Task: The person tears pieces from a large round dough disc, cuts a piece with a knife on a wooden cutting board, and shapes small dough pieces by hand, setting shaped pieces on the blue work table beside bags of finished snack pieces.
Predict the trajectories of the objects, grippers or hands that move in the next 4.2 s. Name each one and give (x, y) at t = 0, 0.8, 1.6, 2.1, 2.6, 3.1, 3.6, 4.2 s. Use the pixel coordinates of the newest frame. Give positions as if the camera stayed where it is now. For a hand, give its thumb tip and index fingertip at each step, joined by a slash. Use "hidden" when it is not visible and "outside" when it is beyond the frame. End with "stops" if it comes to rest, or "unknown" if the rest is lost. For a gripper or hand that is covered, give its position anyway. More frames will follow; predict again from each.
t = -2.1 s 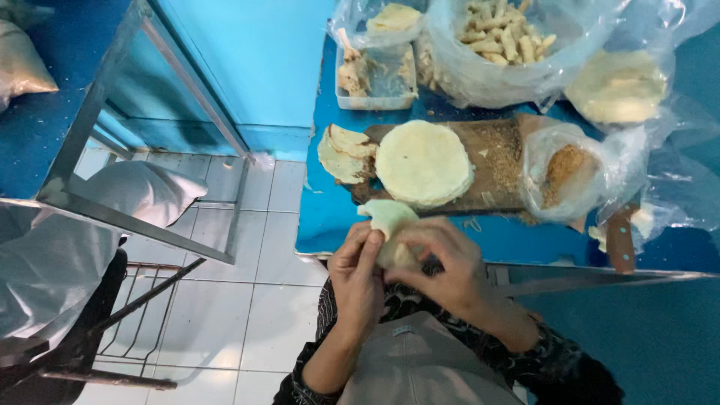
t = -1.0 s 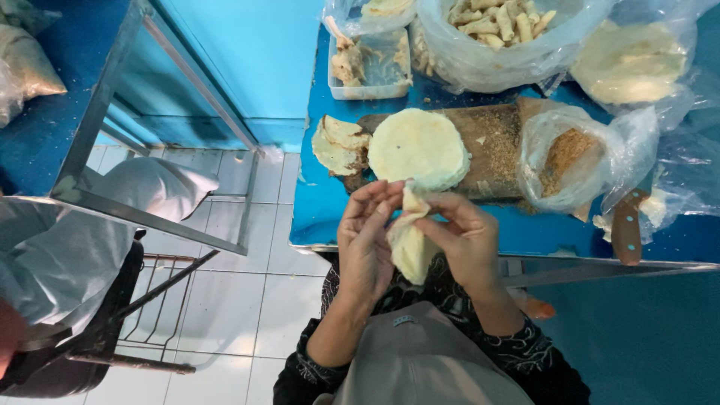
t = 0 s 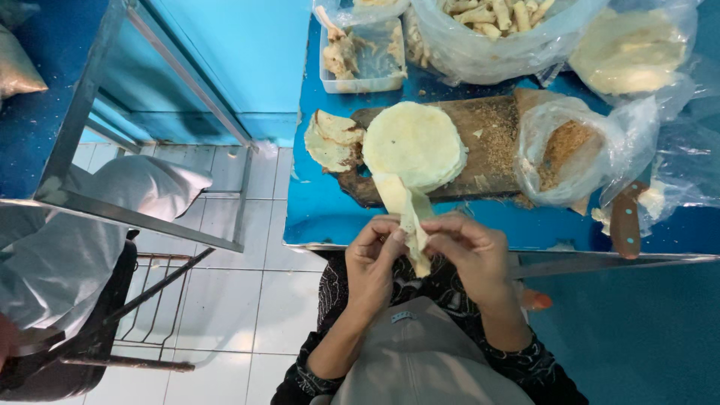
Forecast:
thin round dough sheet: (405, 219) (411, 220) (416, 237) (429, 250) (426, 264) (426, 225) (438, 226) (447, 206)
thin round dough sheet: (405, 219) (411, 220) (416, 237) (418, 254) (409, 270) (402, 235) (421, 229) (423, 209)
thin round dough sheet: (405, 219) (411, 220) (416, 237) (418, 254) (409, 270) (402, 235) (421, 229) (423, 209)
left hand: (400, 232)/(404, 234) (400, 237)/(403, 235) (419, 255)/(417, 240) (406, 251)/(398, 249) (390, 255)/(382, 260) (372, 223)/(364, 220) (396, 216)/(397, 201) (397, 199)/(401, 180)
right hand: (431, 237)/(427, 222) (427, 247)/(435, 224) (424, 242)/(431, 227) (457, 227)/(460, 221) (433, 226)/(437, 220) (462, 198)/(436, 186) (461, 197)/(464, 179) (463, 173)/(469, 166)

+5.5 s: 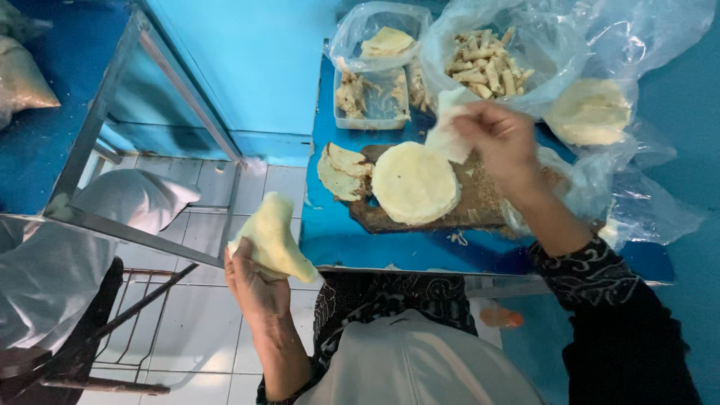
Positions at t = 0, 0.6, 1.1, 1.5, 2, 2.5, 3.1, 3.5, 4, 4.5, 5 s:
thin round dough sheet: (450, 126) (411, 180) (413, 181) (412, 180) (412, 181) (414, 179) (410, 179) (411, 182) (409, 184) (413, 182) (415, 182)
thin round dough sheet: (273, 239) (283, 245) (282, 246) (280, 248) (281, 249) (280, 251) (282, 252) (281, 255) (276, 261) (282, 258) (287, 259)
thin round dough sheet: (273, 239) (283, 245) (282, 246) (280, 248) (281, 249) (280, 251) (282, 252) (281, 255) (276, 261) (282, 258) (287, 259)
left hand: (241, 242)/(244, 231) (251, 244)/(256, 235) (252, 245)/(255, 238) (246, 249)/(250, 242) (250, 250)/(252, 243) (248, 252)/(250, 244) (250, 254)/(253, 245) (250, 255)/(253, 245) (241, 263)/(244, 256) (252, 258)/(254, 250) (255, 258)/(259, 250)
right hand: (458, 124)/(453, 114) (427, 215)/(412, 202) (439, 166)/(450, 161) (438, 169)/(447, 163) (438, 175)/(448, 170) (448, 166)/(457, 166) (427, 211)/(431, 205) (428, 170)/(426, 165) (400, 161)/(404, 150) (440, 168)/(446, 154) (445, 171)/(448, 161)

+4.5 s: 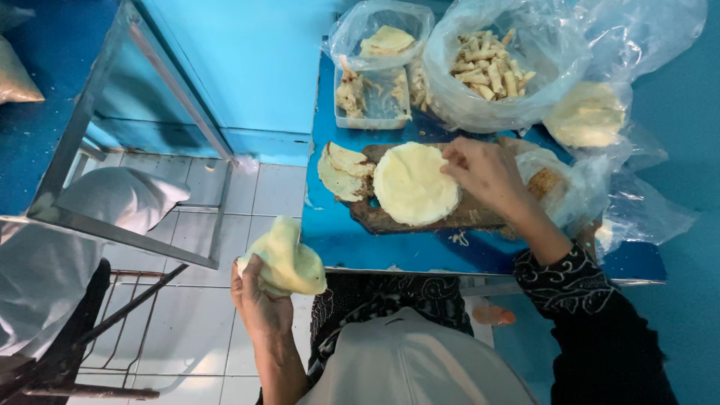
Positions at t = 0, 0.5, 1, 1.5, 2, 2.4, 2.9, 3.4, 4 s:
thin round dough sheet: (283, 260) (288, 261) (288, 266) (286, 269) (285, 270) (283, 276) (375, 256) (330, 237) (331, 223)
thin round dough sheet: (283, 260) (288, 261) (288, 266) (286, 269) (285, 270) (283, 276) (375, 256) (330, 237) (331, 223)
left hand: (253, 260)/(254, 252) (256, 260)/(260, 252) (255, 264)/(258, 257) (254, 268)/(258, 259) (252, 270)/(256, 260) (251, 269)/(254, 270) (388, 216)/(389, 197) (378, 219)/(390, 189) (384, 221)/(408, 196)
right hand: (442, 169)/(449, 155) (447, 172)/(450, 162) (402, 196)/(406, 190) (410, 193)/(405, 186) (408, 199)/(405, 190) (414, 204)/(406, 192) (410, 188)/(413, 184) (443, 165)/(444, 156) (430, 162)/(439, 157)

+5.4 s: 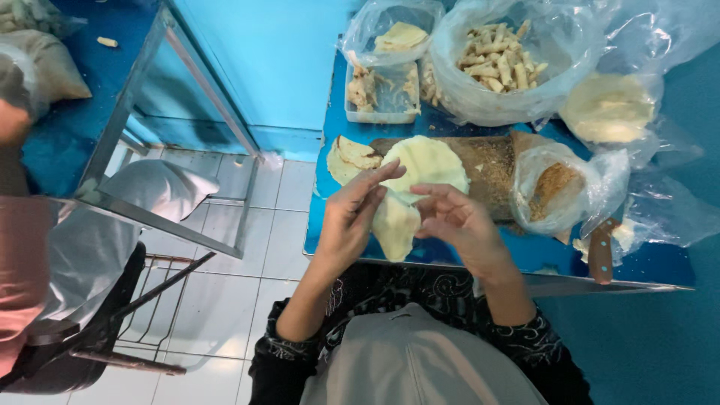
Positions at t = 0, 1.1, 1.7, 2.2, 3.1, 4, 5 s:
thin round dough sheet: (395, 223) (414, 238) (427, 211) (433, 226) (435, 250) (479, 235) (458, 192)
thin round dough sheet: (395, 223) (412, 240) (422, 214) (424, 231) (427, 252) (394, 241) hidden
left hand: (383, 191)/(396, 163) (402, 223)/(398, 210) (415, 222)/(412, 205) (415, 226)/(417, 223) (413, 236)/(421, 232) (342, 224)/(358, 220) (422, 205)/(418, 182)
right hand: (423, 228)/(413, 194) (432, 254)/(442, 233) (431, 236)/(439, 227) (458, 222)/(448, 221) (451, 235)/(450, 229) (532, 211)/(535, 210) (449, 184)/(446, 173)

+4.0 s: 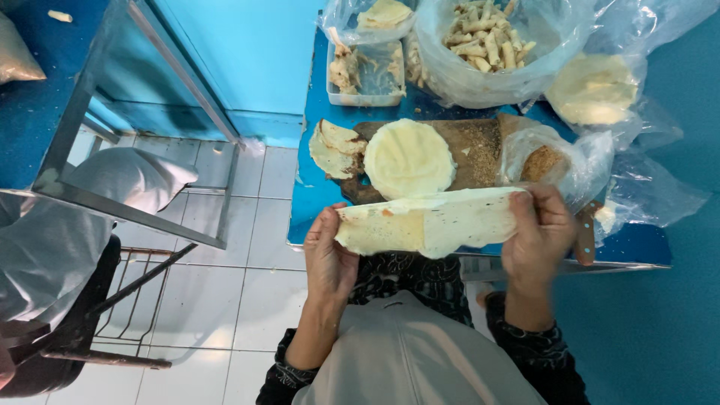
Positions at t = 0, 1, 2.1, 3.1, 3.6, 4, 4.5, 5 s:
thin round dough sheet: (467, 220) (447, 177) (417, 154) (417, 145) (417, 145) hidden hidden hidden
thin round dough sheet: (380, 228) hidden hidden (422, 179) (425, 174) (416, 164) (412, 161) (411, 159)
left hand: (327, 213)/(343, 208) (410, 191)/(405, 167) (370, 194)/(371, 187) (407, 185)/(421, 144) (404, 165)/(404, 149) (396, 142)/(396, 119) (380, 140)/(386, 114) (420, 205)/(419, 162)
right hand: (519, 195)/(522, 194) (437, 168)/(433, 157) (446, 200)/(436, 186) (432, 174)/(431, 145) (455, 157)/(448, 145) (434, 133)/(432, 123) (426, 130)/(434, 113) (571, 238)/(609, 212)

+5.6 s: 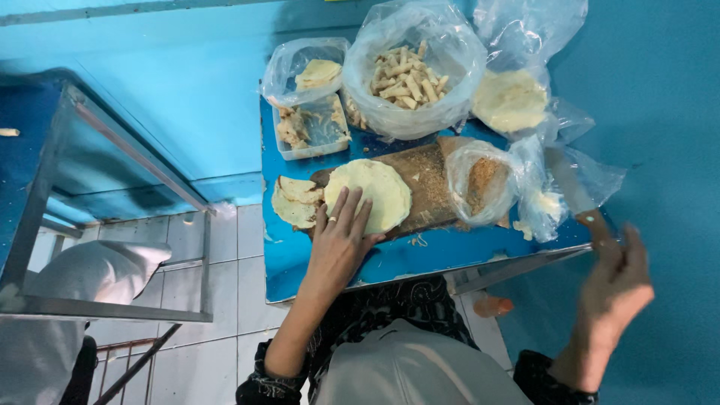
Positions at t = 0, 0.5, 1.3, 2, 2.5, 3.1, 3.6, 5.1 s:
knife with wooden handle: (583, 206) (475, 210) (389, 219) (402, 214) (399, 213) (386, 216) stops
left hand: (382, 238)/(368, 201) (377, 244)/(366, 220) (340, 217)/(334, 190) (347, 227)/(357, 202) (352, 226)/(348, 204) (350, 223)/(350, 195) (345, 205)/(368, 170) (346, 213)/(359, 184)
right hand: (615, 247)/(628, 233) (481, 257)/(481, 238) (402, 249)/(401, 211) (419, 246)/(422, 209) (416, 244)/(418, 208) (401, 245)/(401, 211) (398, 253)/(398, 213) (400, 246)/(396, 214)

